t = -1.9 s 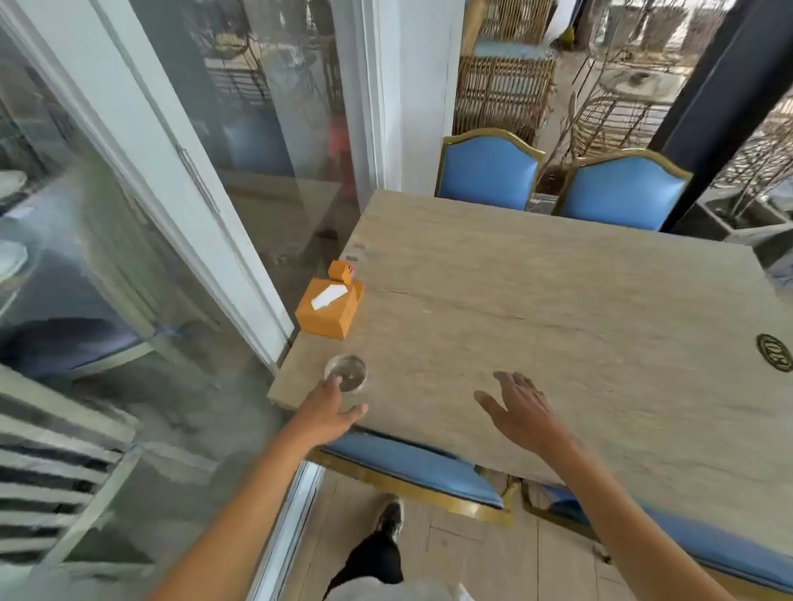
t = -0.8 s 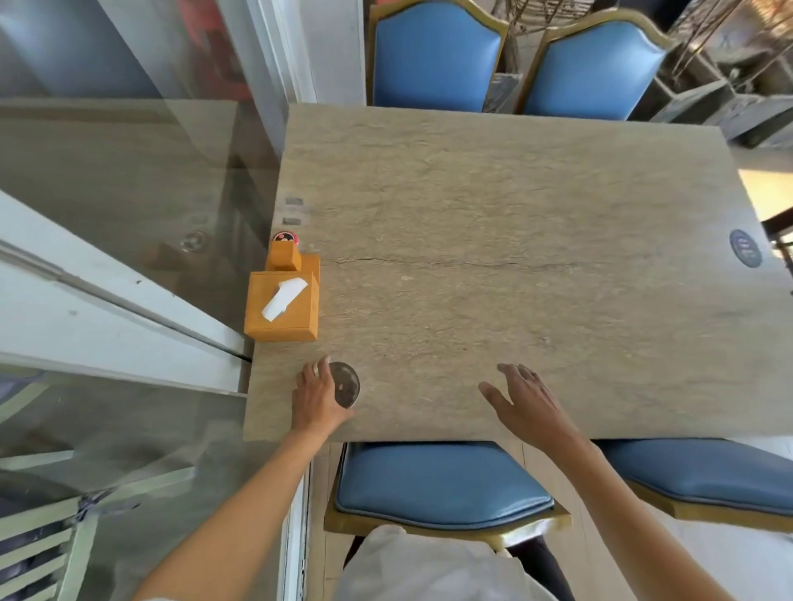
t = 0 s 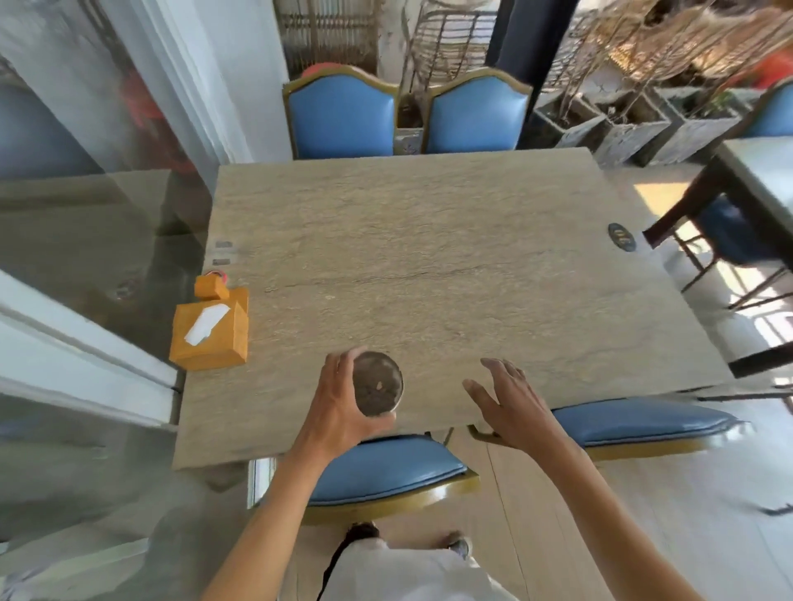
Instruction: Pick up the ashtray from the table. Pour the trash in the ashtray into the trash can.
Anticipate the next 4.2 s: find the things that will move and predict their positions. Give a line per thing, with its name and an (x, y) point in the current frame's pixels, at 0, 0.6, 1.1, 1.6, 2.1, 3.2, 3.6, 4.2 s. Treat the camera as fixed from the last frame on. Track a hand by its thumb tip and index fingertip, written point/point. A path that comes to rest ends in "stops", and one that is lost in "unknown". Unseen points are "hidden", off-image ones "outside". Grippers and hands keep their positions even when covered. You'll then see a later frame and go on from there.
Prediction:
round metal ashtray: (375, 383) (597, 435) (728, 407) (775, 352) outside outside outside (725, 299)
left hand: (395, 417)/(367, 349) (621, 484)/(578, 372) (744, 451)/(717, 358) (790, 387)/(760, 325) outside outside/(763, 276) (751, 290)/(718, 287) (667, 312)/(660, 316)
right hand: (468, 382)/(483, 361) (692, 447)/(694, 418) outside outside outside outside outside/(788, 269) (726, 289)/(709, 302)

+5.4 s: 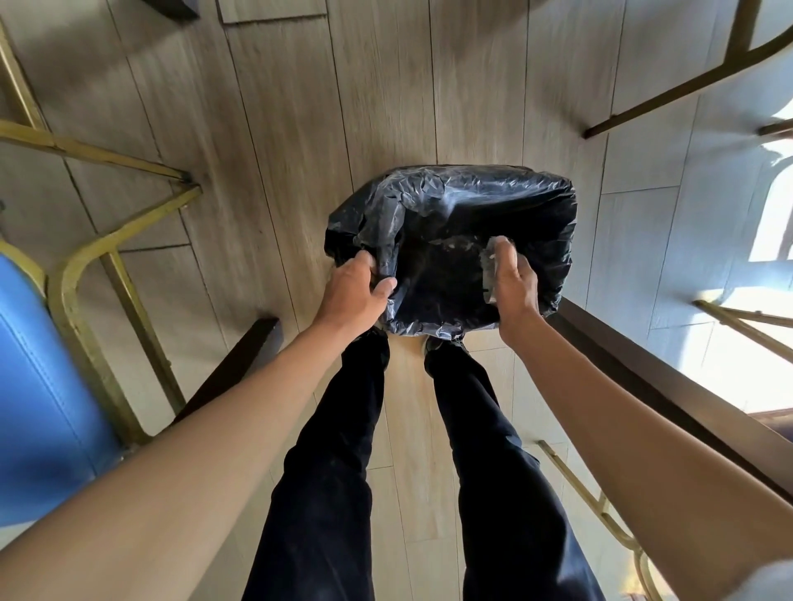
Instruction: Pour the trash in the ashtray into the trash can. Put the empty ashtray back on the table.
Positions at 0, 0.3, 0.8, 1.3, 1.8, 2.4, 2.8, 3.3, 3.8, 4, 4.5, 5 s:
round metal ashtray: (494, 269) (493, 268) (473, 280) (463, 283) (454, 293) (458, 292) (457, 314) (471, 288) (481, 304) (501, 316) (682, 571) hidden
left hand: (392, 277)/(374, 274) (398, 280)/(379, 279) (403, 283)/(383, 284) (381, 287)/(368, 287) (364, 292)/(351, 286) (364, 289)/(351, 280) (365, 292)/(353, 284) (365, 297)/(354, 292) (366, 300)/(351, 293) (376, 330)/(356, 315) outside/(582, 559) unknown
right hand: (495, 240)/(484, 257) (487, 243)/(508, 247) (457, 261)/(499, 259) (438, 289)/(494, 256) (425, 305)/(474, 268) (433, 310)/(474, 276) (437, 328)/(473, 295) (445, 300)/(492, 264) (461, 310)/(492, 288) (514, 294)/(495, 297) outside/(638, 505) unknown

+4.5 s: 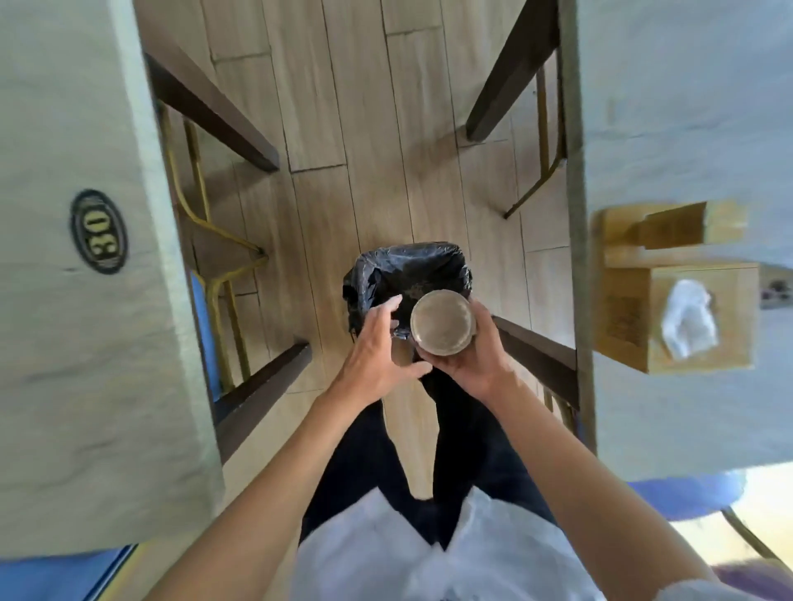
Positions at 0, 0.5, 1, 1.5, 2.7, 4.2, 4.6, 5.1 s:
round metal ashtray: (442, 322) (433, 432) outside outside outside outside outside outside
left hand: (430, 369)/(400, 301) (476, 490)/(406, 374) outside outside outside outside outside outside
right hand: (468, 300)/(435, 311) (454, 370)/(405, 403) outside outside outside outside outside outside

